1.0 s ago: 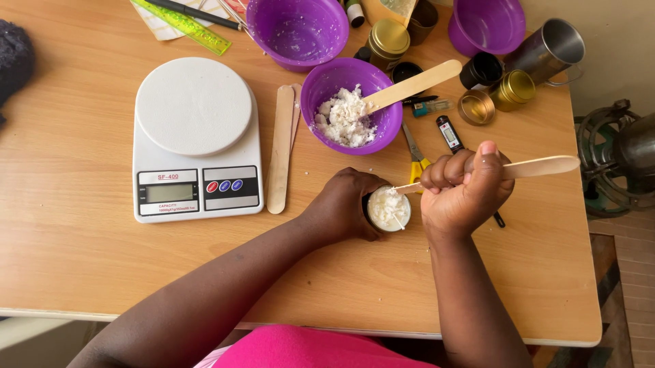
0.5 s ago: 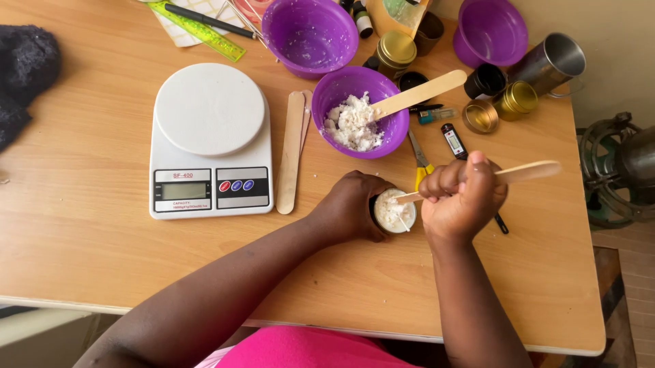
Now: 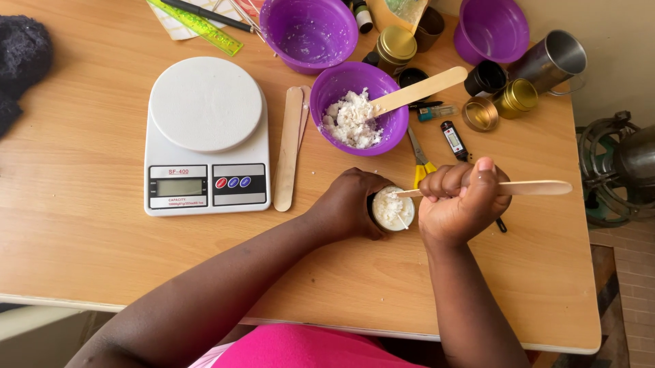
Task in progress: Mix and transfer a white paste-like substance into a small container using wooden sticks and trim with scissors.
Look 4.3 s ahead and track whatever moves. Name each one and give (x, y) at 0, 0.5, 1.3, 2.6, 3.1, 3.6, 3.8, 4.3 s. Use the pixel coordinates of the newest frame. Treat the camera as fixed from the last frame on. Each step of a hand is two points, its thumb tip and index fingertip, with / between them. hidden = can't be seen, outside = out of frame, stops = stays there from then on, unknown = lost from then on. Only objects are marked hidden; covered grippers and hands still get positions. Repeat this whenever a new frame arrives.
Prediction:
flat wooden stick: (481, 190) (460, 164) (480, 195) (463, 171) (481, 203) (458, 187) (475, 170) (494, 199)
right hand: (483, 160)/(468, 199) (454, 138)/(452, 178) (479, 169)/(470, 203) (458, 148)/(452, 182) (478, 182)/(463, 212) (445, 171)/(441, 195) (476, 152)/(471, 182) (494, 177)/(480, 209)

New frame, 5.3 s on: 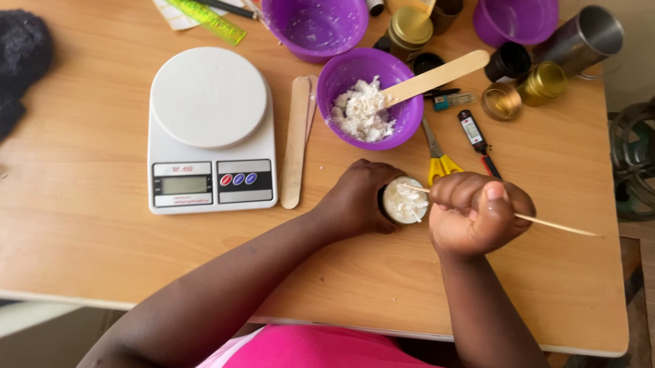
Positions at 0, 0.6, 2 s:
flat wooden stick: (499, 210) (482, 220) (487, 169)
right hand: (493, 188)/(481, 212) (464, 195)/(457, 219) (480, 137)/(468, 175)

